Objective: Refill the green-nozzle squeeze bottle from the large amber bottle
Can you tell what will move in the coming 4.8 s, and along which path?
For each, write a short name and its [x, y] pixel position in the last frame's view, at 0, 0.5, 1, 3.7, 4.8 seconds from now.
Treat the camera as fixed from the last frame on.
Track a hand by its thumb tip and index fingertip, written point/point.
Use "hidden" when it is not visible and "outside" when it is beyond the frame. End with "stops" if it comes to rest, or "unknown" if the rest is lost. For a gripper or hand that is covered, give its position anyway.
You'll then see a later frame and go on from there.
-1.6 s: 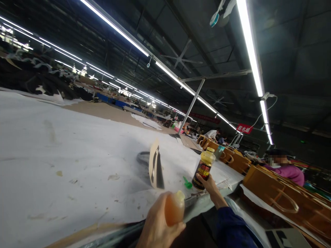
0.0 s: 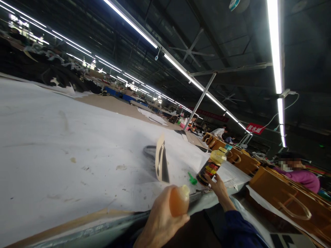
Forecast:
translucent orange squeeze bottle: [179, 202] [178, 202] [178, 201] [213, 238] [211, 240]
green nozzle cap: [192, 179] [192, 179] [193, 181] [227, 204] hidden
left hand: [185, 215]/[179, 189] [185, 215]/[178, 188] [184, 216]/[178, 190] [204, 209]/[219, 210] outside/[212, 220]
right hand: [206, 175]/[209, 174] [191, 176]/[194, 176] [191, 179]/[193, 178] [224, 227]/[213, 200] unknown

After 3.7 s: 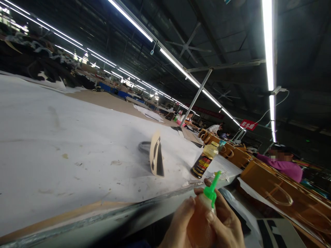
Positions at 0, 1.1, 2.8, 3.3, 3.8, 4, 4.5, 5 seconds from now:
translucent orange squeeze bottle: [200, 222] [198, 223] hidden hidden [197, 221] [194, 220] [187, 212] [182, 206]
green nozzle cap: [212, 190] hidden [207, 192] [204, 193] [200, 191] [197, 188] [192, 184] [184, 177]
left hand: [192, 197]/[207, 198] [209, 240]/[201, 206] unknown

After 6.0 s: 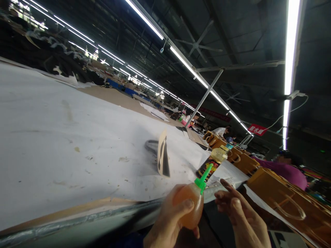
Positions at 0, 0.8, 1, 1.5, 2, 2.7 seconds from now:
translucent orange squeeze bottle: [189, 207] [195, 211] [201, 225] [192, 207] [207, 229] [204, 230]
green nozzle cap: [203, 180] [214, 191] [221, 202] [211, 190] [227, 209] [226, 209]
left hand: [194, 200]/[194, 191] [207, 219]/[198, 197] [197, 211]/[212, 221] [206, 216]/[196, 194] [209, 230]/[216, 220] [202, 217]/[211, 219]
right hand: [229, 199]/[218, 183] [229, 203]/[210, 187] [222, 210]/[210, 193] [229, 205]/[212, 193] [225, 214]/[216, 203] [233, 216]/[217, 195]

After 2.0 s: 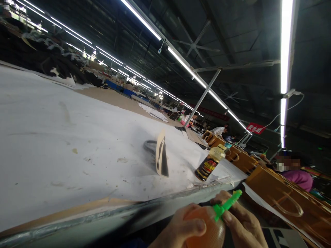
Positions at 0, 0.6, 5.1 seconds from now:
green nozzle cap: [224, 207] [223, 207] [232, 217]
left hand: [205, 228]/[213, 218] [199, 215]/[209, 217] unknown
right hand: [222, 212]/[214, 201] [229, 214]/[215, 193] [250, 231]/[237, 236]

